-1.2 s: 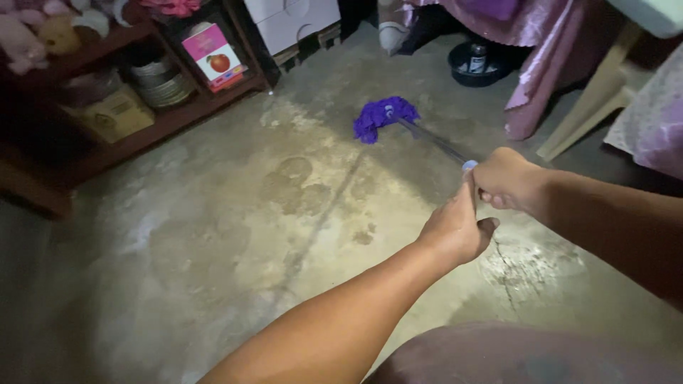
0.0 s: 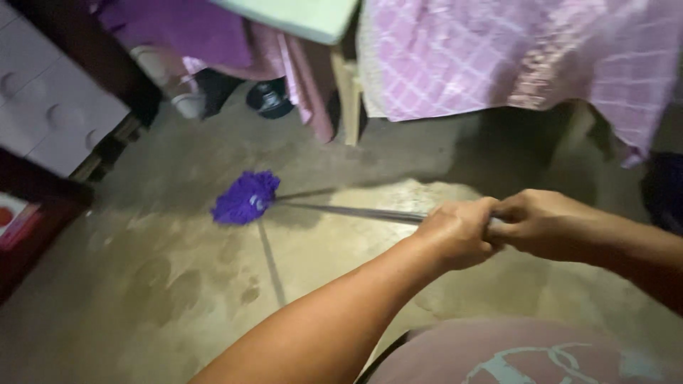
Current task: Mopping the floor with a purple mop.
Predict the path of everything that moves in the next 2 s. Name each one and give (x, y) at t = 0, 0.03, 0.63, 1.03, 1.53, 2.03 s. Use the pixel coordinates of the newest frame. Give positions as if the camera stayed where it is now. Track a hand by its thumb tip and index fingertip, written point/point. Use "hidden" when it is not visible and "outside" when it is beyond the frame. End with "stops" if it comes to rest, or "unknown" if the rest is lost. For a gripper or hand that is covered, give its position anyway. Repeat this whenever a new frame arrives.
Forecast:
purple mop with metal handle: (304, 207) (310, 209) (366, 229) (295, 196) (211, 181) (194, 185)
left hand: (498, 243)/(493, 214) (515, 249)/(509, 218) (644, 294)/(614, 262) (451, 221)/(451, 204) (317, 199)/(305, 187) (305, 219)/(296, 204)
right hand: (483, 231)/(497, 235) (499, 235)/(512, 240) (615, 269)/(633, 275) (439, 217)/(452, 200) (325, 209)/(317, 180) (311, 224)/(300, 205)

